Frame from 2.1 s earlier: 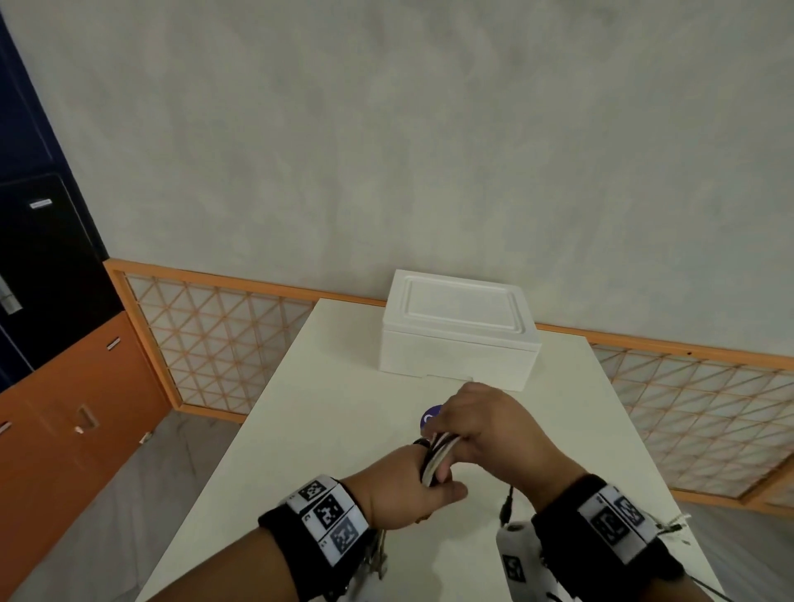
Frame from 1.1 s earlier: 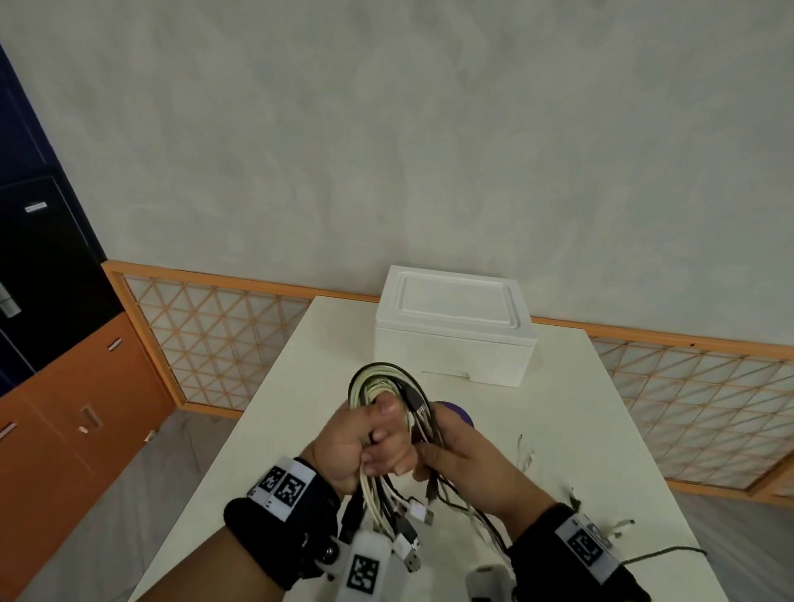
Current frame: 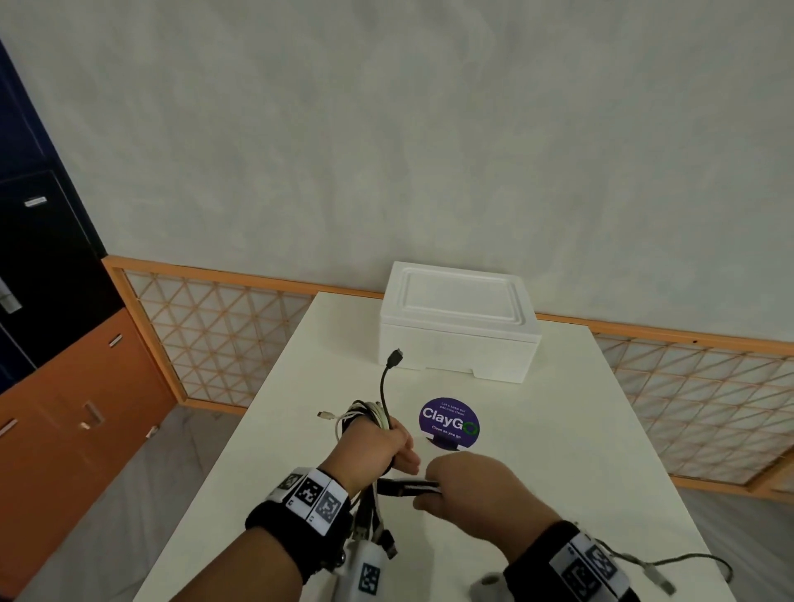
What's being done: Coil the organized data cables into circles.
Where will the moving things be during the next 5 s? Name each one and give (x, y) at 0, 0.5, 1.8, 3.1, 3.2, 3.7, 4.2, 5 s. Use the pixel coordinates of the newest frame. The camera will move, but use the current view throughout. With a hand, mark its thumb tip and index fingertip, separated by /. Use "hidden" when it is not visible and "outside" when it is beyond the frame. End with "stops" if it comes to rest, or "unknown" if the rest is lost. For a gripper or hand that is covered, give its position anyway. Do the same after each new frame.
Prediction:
bundle of black and white data cables: (372, 465) (410, 466) (420, 472) (405, 442) (407, 443) (394, 445) (383, 436) (401, 468)
left hand: (401, 436)/(410, 446) (450, 507)/(438, 511) (440, 530)/(430, 530) (416, 418)/(402, 422) (421, 419)/(408, 417) (412, 405)/(408, 402) (408, 436)/(399, 430) (418, 444)/(436, 466)
right hand: (417, 492)/(435, 487) (439, 470)/(459, 469) (414, 462)/(396, 442) (410, 443)/(401, 413) (402, 443)/(391, 429) (402, 479)/(405, 475) (433, 491)/(415, 490) (386, 428)/(377, 415)

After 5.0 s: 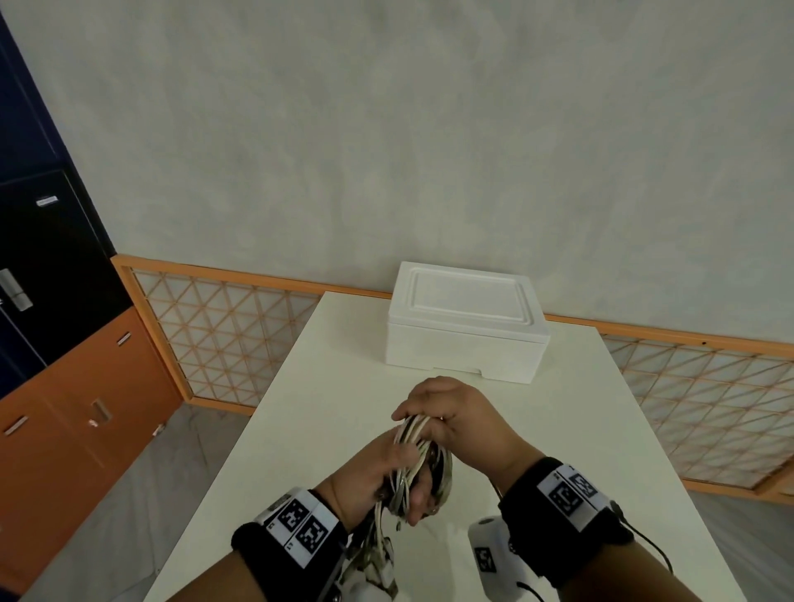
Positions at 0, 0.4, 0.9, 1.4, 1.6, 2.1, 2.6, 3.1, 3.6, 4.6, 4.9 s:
bundle of black and white data cables: (416, 467) (411, 451) (424, 453) (419, 445) (393, 430) (369, 438) (380, 425) (398, 479) (406, 487) (406, 455) (388, 435)
left hand: (434, 443)/(451, 465) (427, 468)/(422, 476) (446, 476)/(445, 477) (435, 470)/(432, 462) (404, 432)/(387, 446) (385, 406)/(380, 421) (414, 413)/(398, 421) (440, 457)/(426, 477) (415, 459)/(424, 482) (409, 454)/(399, 463) (408, 415)/(397, 435)
right hand: (400, 427)/(391, 414) (415, 416)/(393, 412) (417, 388)/(411, 423) (422, 378)/(415, 414) (445, 391)/(417, 388) (411, 492)/(410, 486) (430, 532)/(420, 518) (412, 441)/(405, 441) (422, 422)/(404, 426) (416, 457)/(414, 450) (400, 508)/(403, 498)

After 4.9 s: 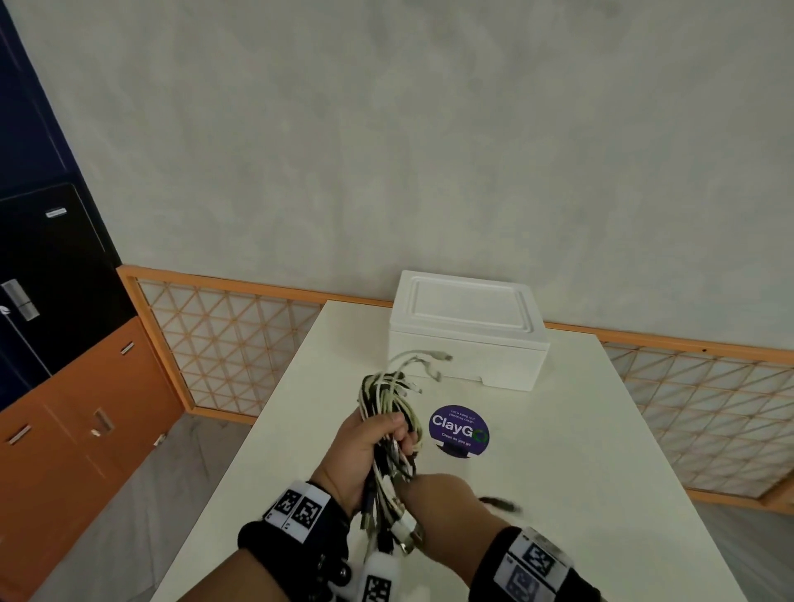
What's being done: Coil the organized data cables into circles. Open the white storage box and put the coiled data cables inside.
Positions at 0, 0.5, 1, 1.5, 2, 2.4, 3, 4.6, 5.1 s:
bundle of black and white data cables: (390, 441) (388, 445) (405, 498) (413, 470) (439, 461) (463, 448) (483, 456) (429, 432) (348, 478)
left hand: (409, 419)/(398, 439) (414, 446)/(418, 433) (367, 406)/(433, 468) (426, 486)/(426, 503) (445, 480)/(438, 490) (476, 454)/(472, 435) (485, 468)/(489, 460) (422, 442)/(430, 438) (306, 528)/(295, 524)
right hand: (401, 513)/(405, 504) (419, 494)/(416, 502) (373, 451)/(368, 421) (401, 420)/(393, 414) (426, 407)/(424, 418) (454, 392)/(465, 416) (477, 458)/(460, 437) (451, 406)/(441, 409) (461, 367)/(462, 365)

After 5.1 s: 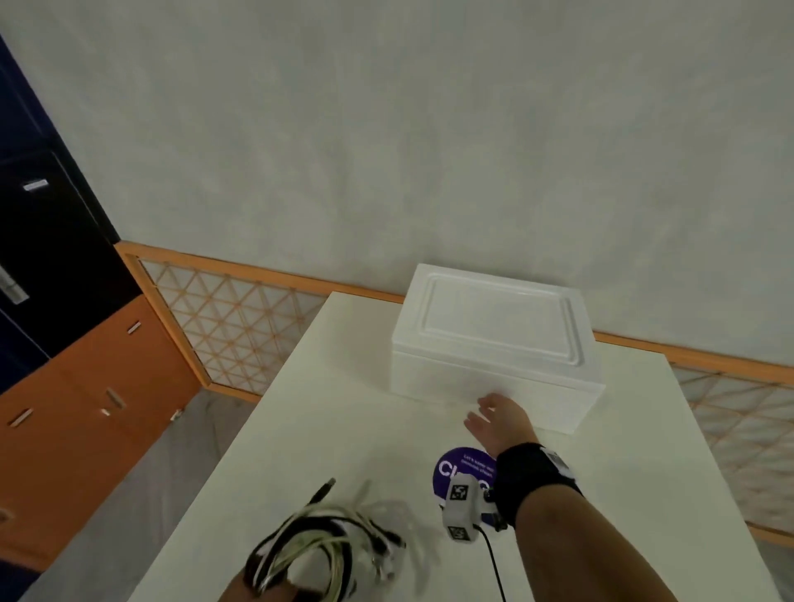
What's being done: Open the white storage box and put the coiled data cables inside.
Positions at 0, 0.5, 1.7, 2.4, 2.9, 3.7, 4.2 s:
bundle of black and white data cables: (316, 552) (339, 487) (445, 406) (450, 432) (460, 430) stops
white storage box drawer: (493, 391) (498, 469) (490, 492) (490, 492) (490, 492) (468, 482) (478, 432)
left hand: outside (339, 506)/(337, 472) (406, 421)/(406, 404) (408, 442)/(409, 453) (400, 433)/(400, 411) (396, 485)/(399, 491) (404, 401)/(417, 402)
right hand: (478, 404)/(480, 402) (480, 496)/(478, 494) (450, 393)/(452, 383) (459, 424)/(463, 408) (475, 374)/(469, 346) (630, 494)/(563, 508) (623, 430)/(555, 439)

